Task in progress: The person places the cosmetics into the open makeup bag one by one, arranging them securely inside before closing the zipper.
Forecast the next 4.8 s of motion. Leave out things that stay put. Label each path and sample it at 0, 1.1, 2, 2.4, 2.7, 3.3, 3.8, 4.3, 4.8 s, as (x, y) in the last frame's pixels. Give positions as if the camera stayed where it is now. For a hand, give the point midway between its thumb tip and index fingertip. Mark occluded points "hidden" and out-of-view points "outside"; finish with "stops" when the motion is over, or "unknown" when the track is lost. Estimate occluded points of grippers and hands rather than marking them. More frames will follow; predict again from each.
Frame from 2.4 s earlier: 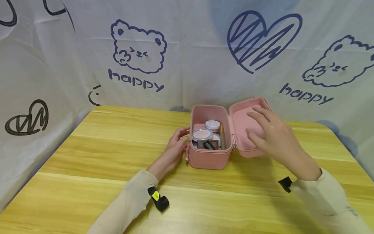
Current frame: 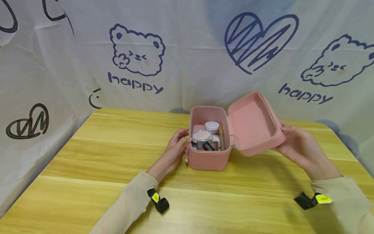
pink makeup case with silver handle: (217, 138) (217, 137) (216, 135) (214, 135) (214, 134) (213, 133) (211, 132) (210, 133) (210, 135)
right hand: (269, 122) (263, 119) (244, 117) (237, 117) (231, 116) (218, 121) (206, 125) (218, 124) (225, 134)

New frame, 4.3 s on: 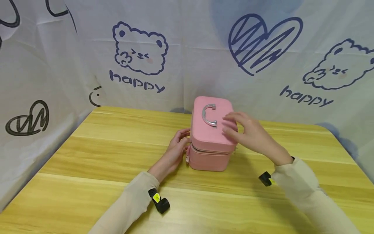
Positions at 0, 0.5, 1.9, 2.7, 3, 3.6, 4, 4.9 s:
left hand: (190, 133) (189, 131) (193, 130) (194, 131) (194, 131) (196, 133) (197, 140) (195, 132)
right hand: (220, 125) (228, 135) (219, 144) (216, 162) (211, 161) (210, 163) (225, 158) (234, 158)

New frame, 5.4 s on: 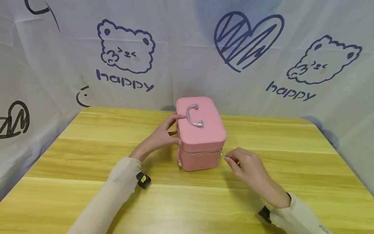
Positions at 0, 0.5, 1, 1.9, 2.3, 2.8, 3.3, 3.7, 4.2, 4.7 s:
right hand: (222, 157) (215, 158) (202, 159) (199, 162) (211, 162) (212, 163) (200, 164) (194, 164) (209, 164) (230, 153)

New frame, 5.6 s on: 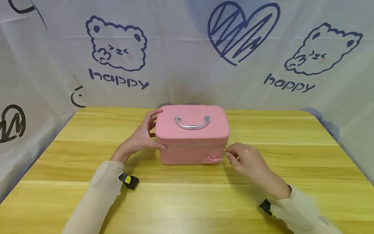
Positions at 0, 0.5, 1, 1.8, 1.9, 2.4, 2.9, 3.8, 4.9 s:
pink makeup case with silver handle: (192, 135) (194, 135) (194, 134) (194, 134) (194, 134) (194, 135) (196, 135) (203, 132) (203, 132)
left hand: (165, 127) (167, 128) (167, 128) (167, 127) (166, 127) (163, 125) (168, 131) (183, 130) (183, 130)
right hand: (222, 152) (213, 153) (206, 152) (180, 154) (177, 154) (185, 156) (202, 156) (220, 152) (195, 159)

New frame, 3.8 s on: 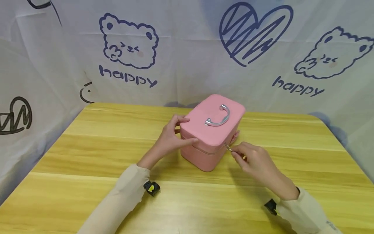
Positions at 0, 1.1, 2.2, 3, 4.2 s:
pink makeup case with silver handle: (212, 132) (212, 131) (204, 133) (205, 132) (207, 134)
left hand: (191, 129) (191, 129) (181, 118) (183, 119) (186, 124)
right hand: (228, 152) (203, 158) (230, 154) (226, 157) (215, 167)

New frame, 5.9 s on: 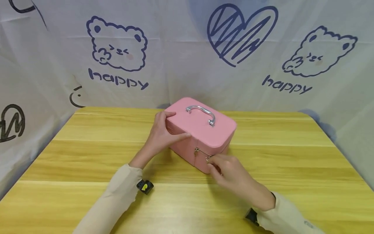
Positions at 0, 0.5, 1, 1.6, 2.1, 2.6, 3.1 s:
pink makeup case with silver handle: (200, 134) (199, 133) (198, 134) (199, 133) (204, 137) (204, 149) (203, 148)
left hand: (181, 123) (180, 121) (173, 122) (183, 132) (182, 127) (184, 125) (165, 146)
right hand: (205, 162) (195, 156) (225, 131) (226, 122) (229, 129) (230, 133) (227, 139)

